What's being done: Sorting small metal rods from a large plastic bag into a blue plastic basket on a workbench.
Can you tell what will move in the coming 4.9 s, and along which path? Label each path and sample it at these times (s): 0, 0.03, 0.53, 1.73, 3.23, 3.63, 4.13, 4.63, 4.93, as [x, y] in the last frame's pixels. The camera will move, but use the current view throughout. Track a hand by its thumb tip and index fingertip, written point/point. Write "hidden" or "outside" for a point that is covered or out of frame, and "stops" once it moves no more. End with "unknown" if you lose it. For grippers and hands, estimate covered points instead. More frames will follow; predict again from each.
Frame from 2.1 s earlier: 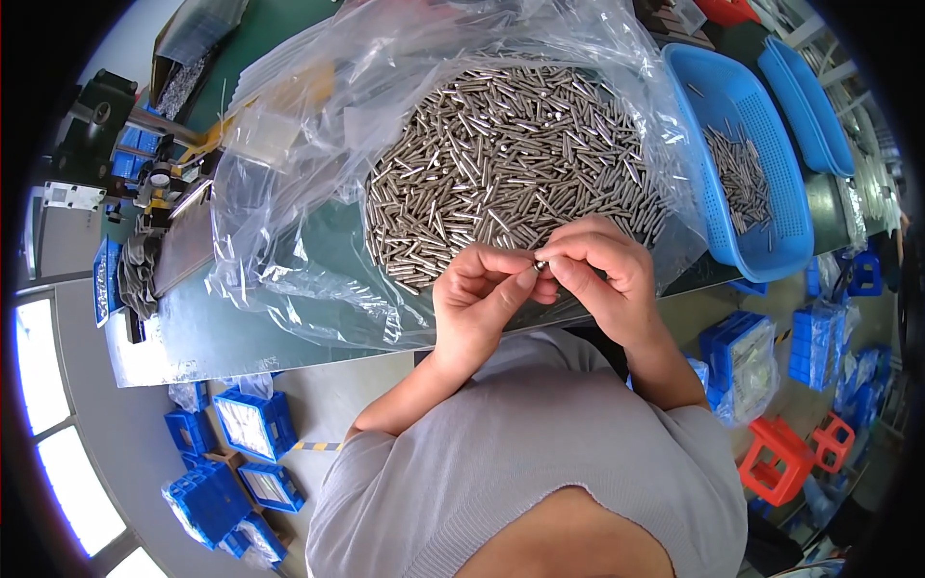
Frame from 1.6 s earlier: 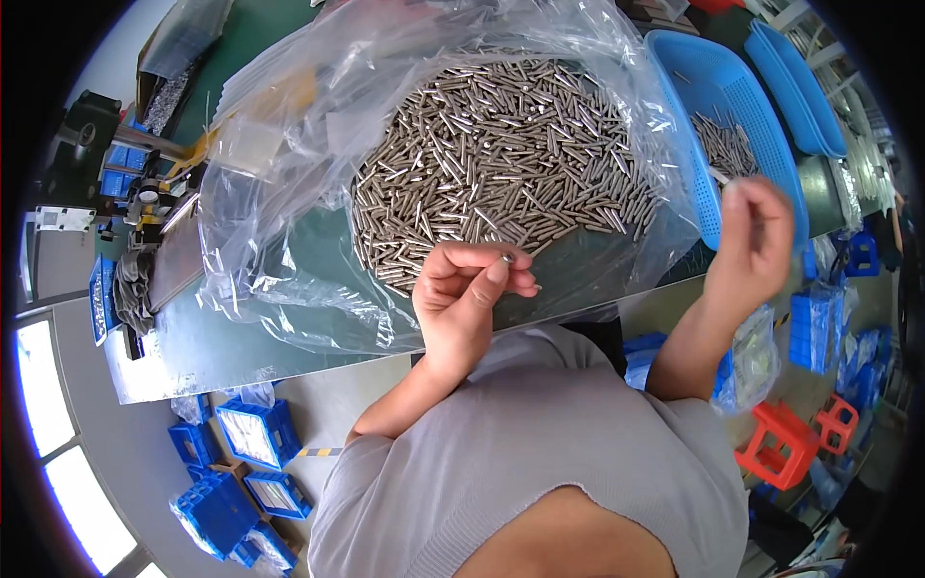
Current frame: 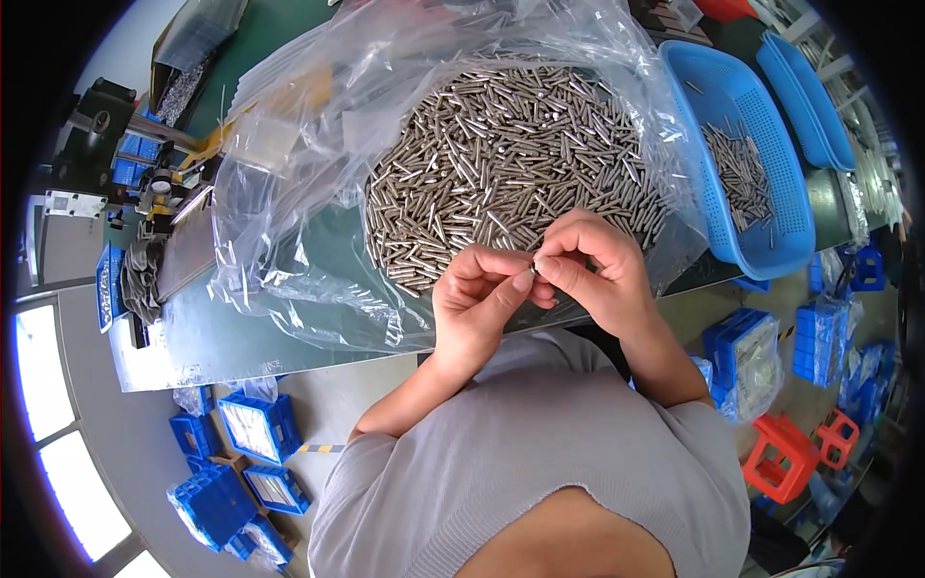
small metal ring gauge: [532, 269] [534, 270] hidden [529, 273] [508, 260] [529, 271] [536, 278] [547, 276] [510, 263]
small metal rod: [535, 266] [537, 267] [743, 180] hidden hidden hidden hidden hidden hidden
small metal rod: hidden hidden hidden hidden [539, 256] [556, 262] [555, 272] [551, 273] [746, 176]
right hand: [545, 263]/[550, 259] [546, 263]/[552, 259] [733, 197]/[742, 184] [564, 257]/[562, 251] [561, 259]/[556, 251] [573, 258]/[583, 251] [572, 267]/[583, 260] [558, 269]/[570, 264] [742, 195]/[751, 187]

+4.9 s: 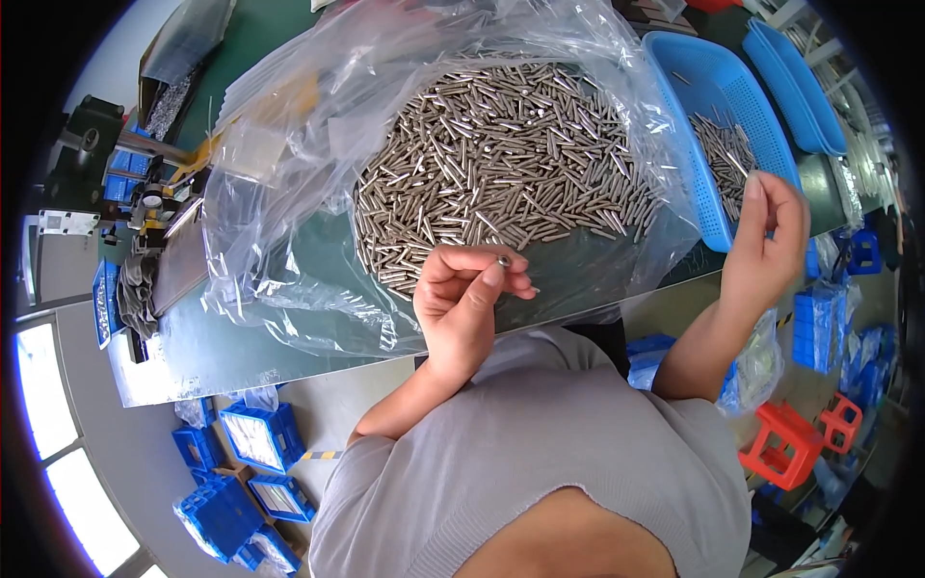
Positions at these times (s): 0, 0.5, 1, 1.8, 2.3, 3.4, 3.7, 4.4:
small metal ring gauge: [503, 262] [495, 259] [522, 274] [513, 270] [513, 265] [531, 273] [512, 264] [512, 266]
small metal rod: hidden [521, 248] [535, 268] [758, 184] hidden hidden hidden hidden
small metal rod: hidden hidden hidden hidden [547, 246] [545, 267] [767, 175] hidden
left hand: [499, 271]/[496, 263] [483, 266]/[483, 259] [510, 281]/[509, 272] [502, 276]/[500, 270] [504, 272]/[501, 264] [519, 279]/[518, 273] [506, 271]/[504, 265] [500, 273]/[497, 265]
right hand: [735, 185]/[744, 177] [541, 253]/[535, 242] [547, 264]/[547, 256] [745, 200]/[758, 191] [553, 256]/[557, 242] [562, 251]/[568, 247] [770, 193]/[780, 183] [550, 251]/[552, 243]

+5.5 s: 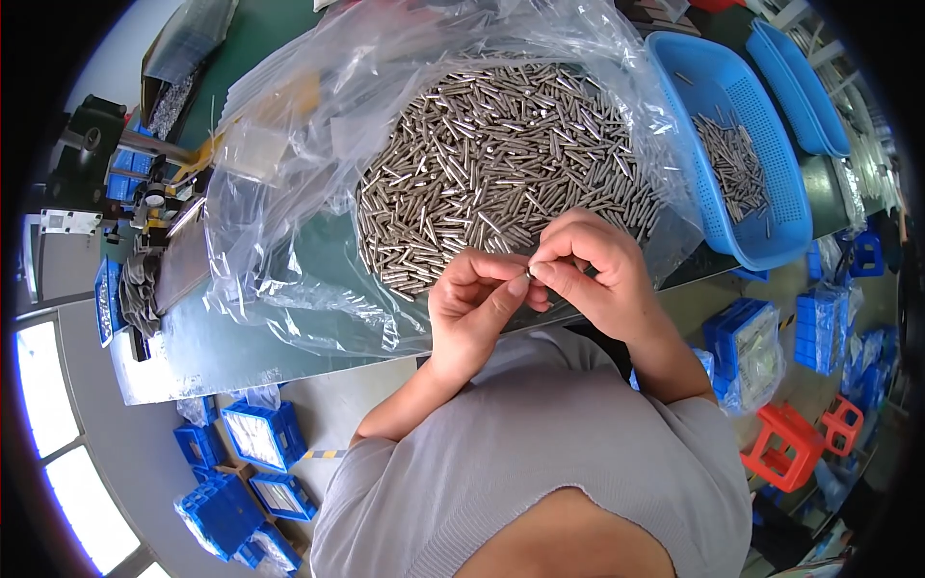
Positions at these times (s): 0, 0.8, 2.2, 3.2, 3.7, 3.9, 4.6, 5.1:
small metal rod: hidden [568, 238] [540, 275] hidden hidden hidden hidden hidden
small metal rod: hidden hidden hidden [548, 249] [528, 272] [534, 270] hidden hidden
right hand: [544, 265]/[551, 258] [575, 240]/[579, 229] [546, 280]/[551, 270] [559, 256]/[565, 246] [539, 268]/[544, 264] [546, 269]/[551, 265] [567, 262]/[557, 246] [573, 258]/[570, 247]

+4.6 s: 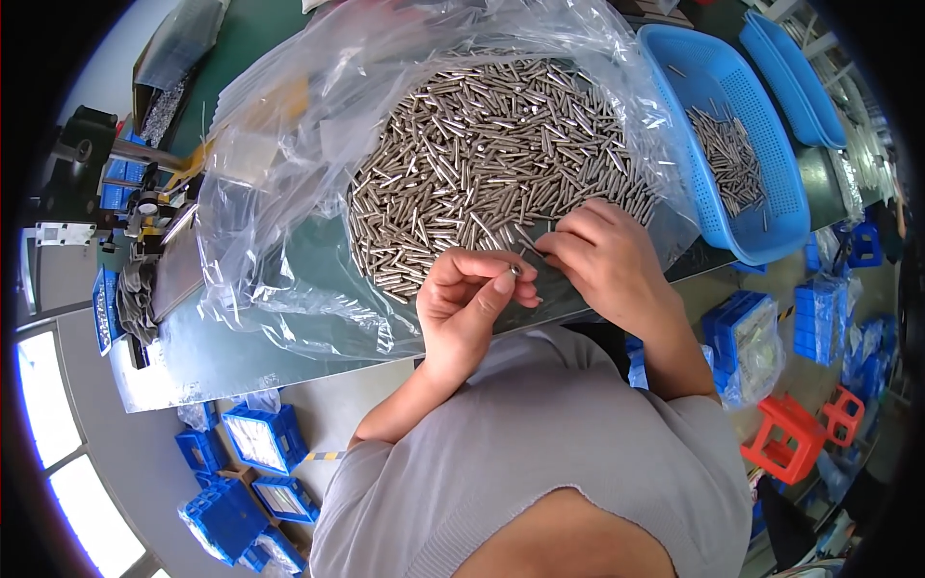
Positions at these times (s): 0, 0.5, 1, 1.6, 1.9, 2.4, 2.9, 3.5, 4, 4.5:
small metal rod: hidden hidden [553, 260] [528, 271] [602, 234] hidden hidden hidden hidden hidden
small metal rod: hidden hidden hidden hidden hidden [584, 240] [540, 266] [567, 260] hidden hidden
small metal rod: hidden hidden hidden hidden hidden hidden hidden hidden [589, 241] [541, 269]
right hand: [562, 259]/[552, 243] [568, 255]/[565, 244] [566, 251]/[567, 246] [536, 272]/[535, 266] [627, 237]/[631, 227] [591, 246]/[591, 230] [557, 262]/[557, 255] [600, 254]/[601, 244] [593, 250]/[597, 234] [557, 261]/[560, 255]

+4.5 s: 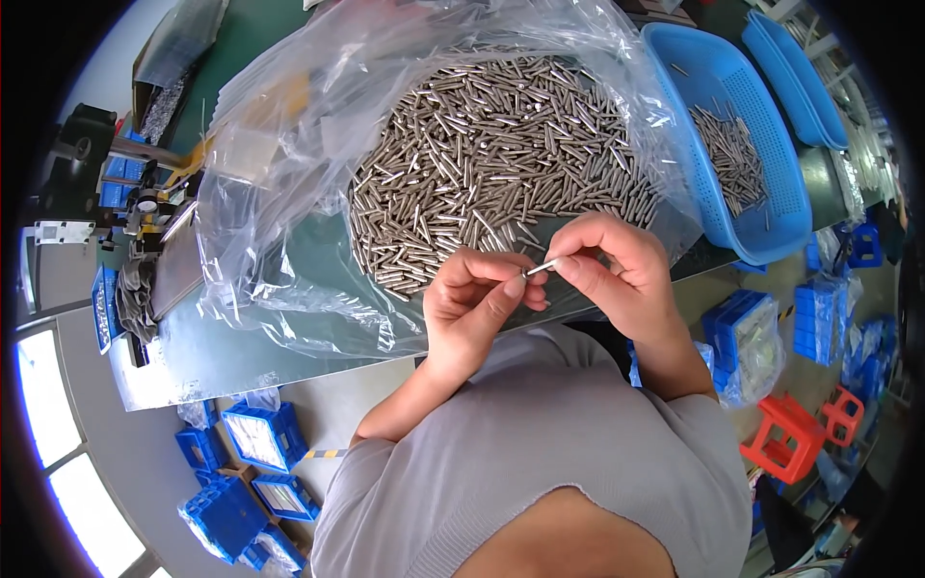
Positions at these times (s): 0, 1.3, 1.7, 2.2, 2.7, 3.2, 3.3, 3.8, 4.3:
small metal ring gauge: [525, 275] [475, 262] [482, 261] [491, 261] [508, 268] [518, 267] [520, 267] [464, 264] [479, 264]
left hand: [513, 282]/[511, 273] [467, 274]/[460, 266] [475, 271]/[470, 263] [485, 270]/[477, 262] [501, 277]/[497, 265] unknown
right hand: [560, 259]/[563, 253] [516, 269]/[506, 256] [563, 234]/[560, 222] [543, 243]/[554, 242] [546, 248]/[542, 243] [533, 260]/[533, 257] [540, 259]/[539, 257] [580, 245]/[578, 224] [547, 239]/[540, 231]

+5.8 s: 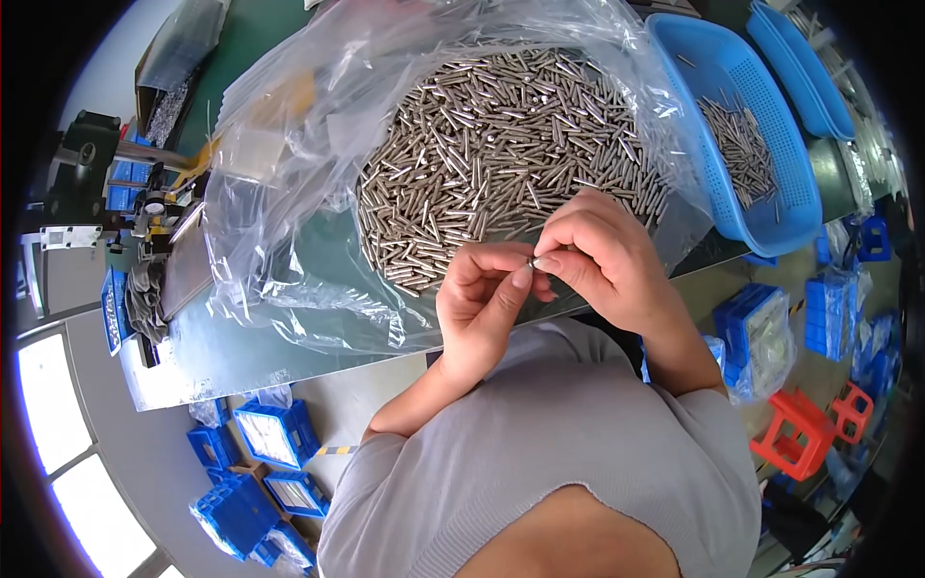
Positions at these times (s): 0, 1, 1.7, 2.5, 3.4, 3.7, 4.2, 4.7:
small metal ring gauge: [530, 263] [485, 252] [524, 259] [534, 262] [495, 257] [520, 262] [526, 264] [530, 265]
small metal rod: hidden [567, 216] [543, 253] [547, 253] hidden hidden hidden hidden
left hand: [522, 273]/[517, 260] [480, 261]/[472, 253] [517, 269]/[511, 259] [527, 271]/[524, 259] [490, 267]/[484, 257] [512, 271]/[509, 259] [518, 272]/[514, 261] [520, 275]/[519, 261]
right hand: [545, 253]/[555, 244] [609, 214]/[614, 201] [559, 247]/[571, 237] [568, 235]/[576, 232] [538, 239]/[542, 233] [552, 236]/[555, 235] [553, 247]/[558, 242] [550, 245]/[554, 241]

